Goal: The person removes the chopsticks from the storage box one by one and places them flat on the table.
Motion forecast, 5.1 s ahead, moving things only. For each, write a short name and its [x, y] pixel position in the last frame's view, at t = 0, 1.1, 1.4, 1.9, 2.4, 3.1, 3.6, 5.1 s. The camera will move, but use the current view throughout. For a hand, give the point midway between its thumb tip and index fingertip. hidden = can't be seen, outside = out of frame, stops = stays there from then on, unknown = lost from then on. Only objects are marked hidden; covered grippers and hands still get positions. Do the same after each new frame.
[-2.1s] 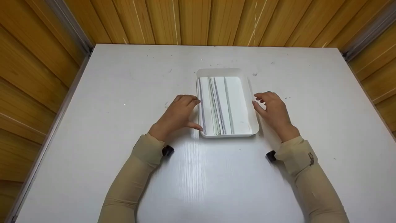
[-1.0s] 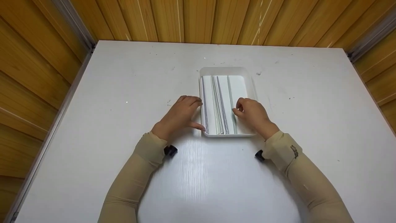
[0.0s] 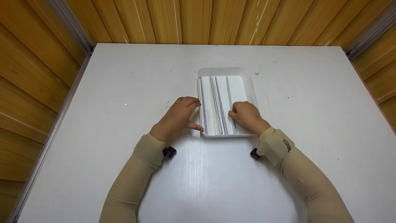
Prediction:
pale green chopstick: [230, 104] [237, 104] [240, 102] [249, 99] [256, 99] [260, 104] [259, 108] [259, 108]
right hand: [237, 116] [243, 113] [248, 111] [258, 109] [264, 110] [267, 114] stops

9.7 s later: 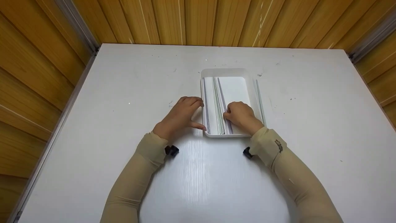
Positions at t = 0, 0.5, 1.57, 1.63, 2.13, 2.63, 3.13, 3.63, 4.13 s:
lavender chopstick: [225, 105] [226, 105] [236, 100] [236, 100] [242, 98] [249, 98] [256, 99] [263, 101] [267, 103]
right hand: [231, 117] [233, 116] [242, 111] [243, 111] [250, 110] unknown

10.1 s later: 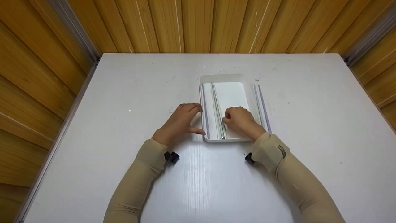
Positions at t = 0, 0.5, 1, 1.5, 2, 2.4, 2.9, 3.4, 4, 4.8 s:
cream chopstick: [220, 110] [220, 110] [220, 110] [221, 110] [222, 110] [224, 109] [228, 105] [234, 102] [244, 101] [256, 102]
right hand: [229, 122] [228, 124] [228, 124] [228, 124] [230, 122] [231, 121] [236, 117] [243, 115] [252, 114] [263, 113]

